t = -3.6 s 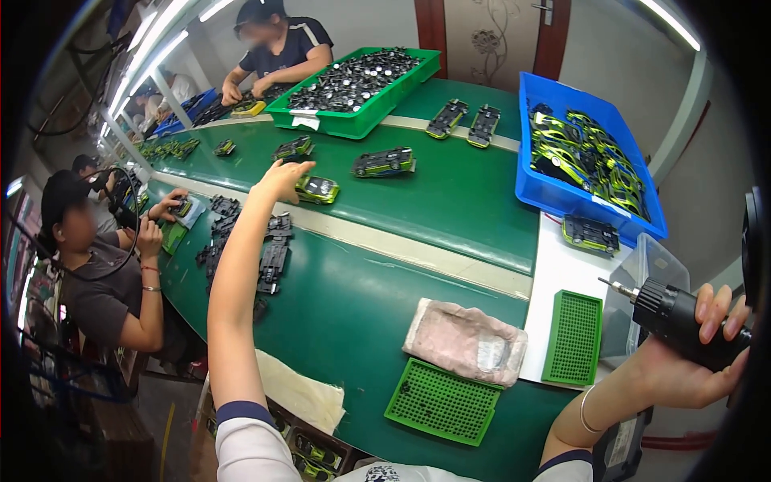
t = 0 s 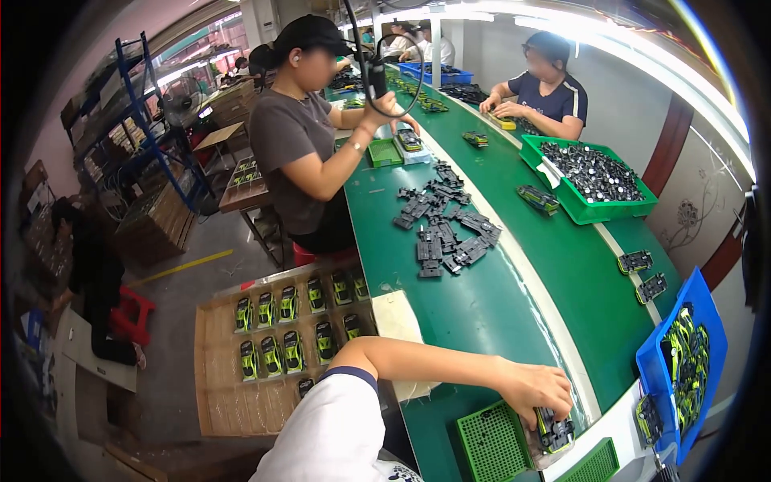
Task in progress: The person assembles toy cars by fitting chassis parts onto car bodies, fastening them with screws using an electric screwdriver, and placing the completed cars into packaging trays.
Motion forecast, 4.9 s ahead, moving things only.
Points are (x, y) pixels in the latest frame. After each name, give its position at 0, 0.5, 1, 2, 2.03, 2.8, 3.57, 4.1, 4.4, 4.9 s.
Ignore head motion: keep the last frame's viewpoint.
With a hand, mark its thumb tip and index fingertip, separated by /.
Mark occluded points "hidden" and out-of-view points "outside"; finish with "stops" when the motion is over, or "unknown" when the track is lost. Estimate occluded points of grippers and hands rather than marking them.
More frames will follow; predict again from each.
black electric screwdriver: hidden hidden outside (604, 456) (603, 455) (609, 460) (656, 391) (677, 413) (685, 431) (681, 452)
black chassis plate: (552, 423) (549, 426) (546, 422) (544, 410) (543, 410) (552, 420) (549, 410) (546, 417) (569, 364) (564, 344)
left hand: (529, 429)/(555, 418) (522, 431)/(548, 422) (524, 427)/(543, 419) (514, 410)/(566, 385) (514, 409)/(565, 385) (550, 397)/(564, 394) (547, 396)/(561, 382) (528, 418)/(563, 398) (559, 355)/(567, 350) (543, 383)/(561, 366)

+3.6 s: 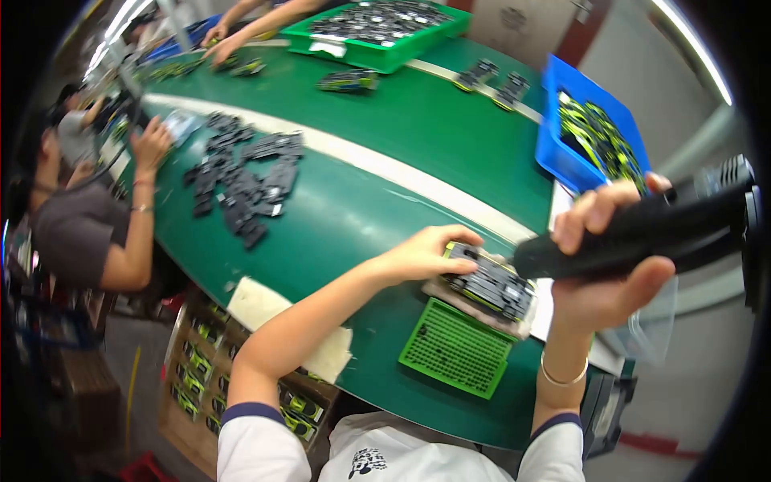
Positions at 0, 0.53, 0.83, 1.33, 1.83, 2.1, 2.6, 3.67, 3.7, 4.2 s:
black electric screwdriver: (632, 235) (670, 245) (693, 266) (693, 280) (694, 273) (695, 261) (695, 269) (691, 262) (690, 261) (697, 261)
black chassis plate: (489, 280) (491, 290) (475, 226) (452, 208) (452, 208) (452, 208) (452, 208) (482, 243) (492, 259) (499, 291)
left hand: (475, 270)/(480, 242) (473, 305)/(495, 261) (455, 226)/(461, 212) (461, 262)/(467, 231) (465, 283)/(451, 252) (463, 284)/(455, 252) (466, 289)/(460, 244) (456, 256)/(476, 230) (463, 272)/(489, 247) (471, 310)/(501, 288)
right hand: (677, 274)/(638, 165) (722, 304)/(693, 184) (732, 349)/(732, 218) (734, 340)/(735, 239) (739, 321)/(736, 234) unknown

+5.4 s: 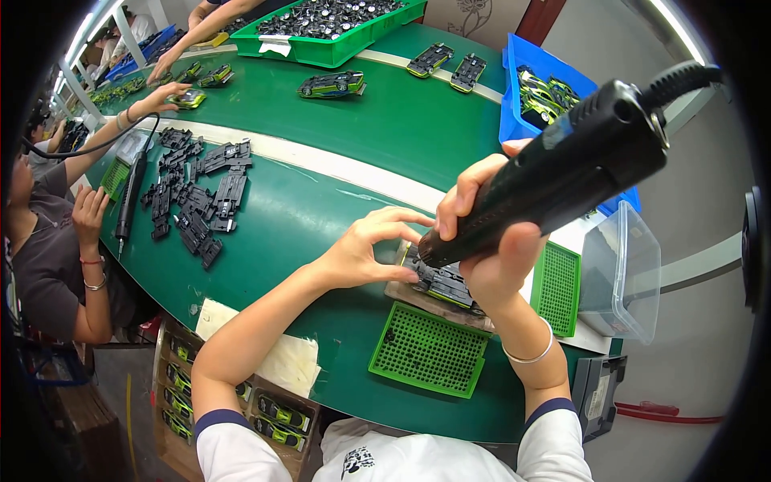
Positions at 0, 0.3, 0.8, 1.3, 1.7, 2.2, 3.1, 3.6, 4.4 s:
black electric screwdriver: (548, 175) (555, 190) (556, 192) (536, 177) (489, 160) (498, 169) (519, 285) (643, 291) (609, 241)
left hand: (417, 280)/(422, 249) (416, 269)/(411, 261) (416, 271)/(415, 262) (412, 296)/(430, 234) (413, 294)/(426, 244) (410, 294)/(424, 246) (416, 295)/(439, 238) (449, 317)/(478, 288) (448, 315)/(475, 287)
right hand: (530, 234)/(498, 135) (560, 249)/(517, 137) (548, 253)/(512, 133) (512, 244)/(488, 141) (451, 234)/(440, 150) (455, 258)/(447, 153) (498, 362)/(469, 253) (652, 343)/(634, 235) (582, 306)/(563, 218)

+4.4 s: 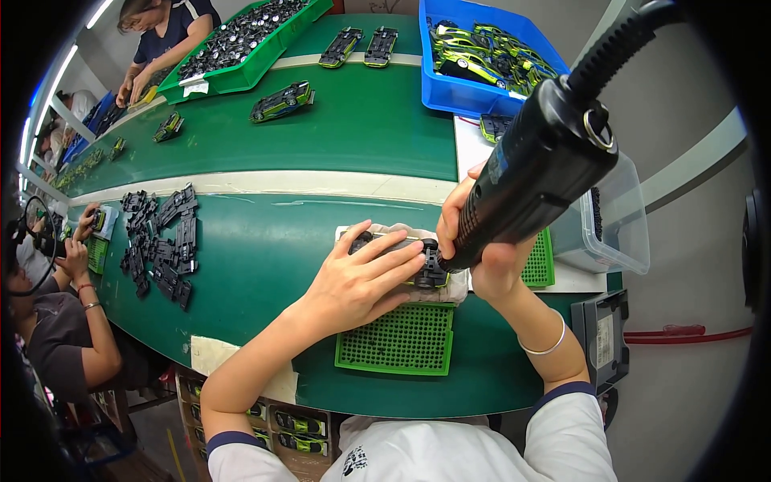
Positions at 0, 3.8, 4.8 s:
black electric screwdriver: (530, 175) hidden (668, 210)
lime and black toy car: (282, 102) (282, 102) (353, 142)
left hand: (404, 295)/(420, 261) (171, 415)/(158, 418) (349, 176)/(339, 143)

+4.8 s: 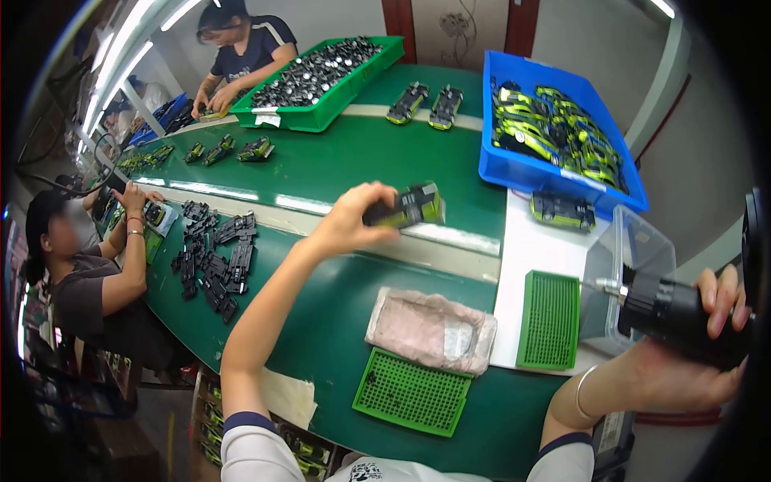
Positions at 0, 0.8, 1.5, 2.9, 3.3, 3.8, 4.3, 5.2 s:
black electric screwdriver: (681, 316) (626, 335) (548, 326) (410, 366) (412, 382) (373, 245) (366, 252) (400, 311)
lime and black toy car: (404, 208) (421, 327) stops
left hand: (396, 238)/(391, 206) (378, 346)/(397, 280) (388, 339)/(406, 286) (386, 330)/(407, 287) (386, 338)/(406, 285) (388, 341)/(407, 287) (388, 339)/(407, 288) (386, 324)/(407, 286)

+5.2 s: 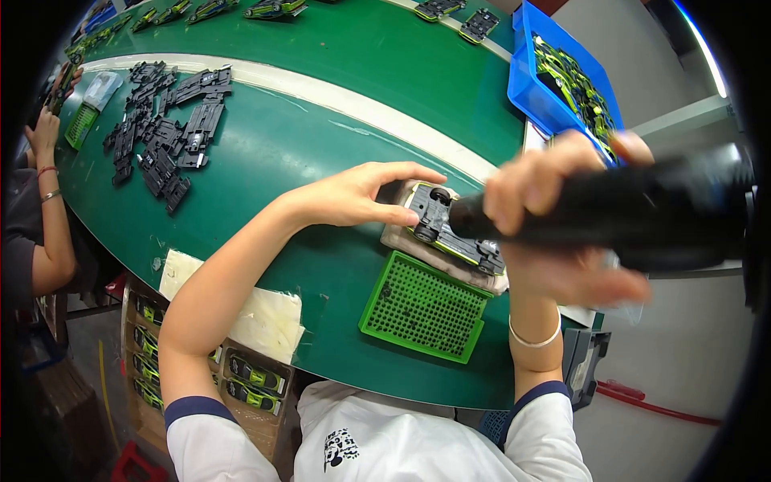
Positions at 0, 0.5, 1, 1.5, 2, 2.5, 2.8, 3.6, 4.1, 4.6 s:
black electric screwdriver: (608, 211) (568, 291) (570, 300) (618, 314) (619, 318) (627, 323) (624, 312) (617, 321) (634, 324) (661, 253)
left hand: (420, 224)/(443, 184) (418, 231)/(444, 186) (417, 231)/(441, 184) (430, 291)/(432, 277) (431, 289)/(436, 280) (438, 289)/(436, 279) (421, 271)/(431, 264) (427, 287)/(423, 277) (431, 290)/(446, 280) (447, 261)/(477, 243)
right hand: (633, 322)/(591, 114) (571, 382)/(545, 239) (552, 392)/(532, 253) (593, 407)/(587, 266) (610, 418)/(620, 282) (613, 421)/(632, 279) (598, 411)/(603, 260) (597, 409)/(610, 277) (618, 400)/(631, 263) (639, 298)/(622, 221)

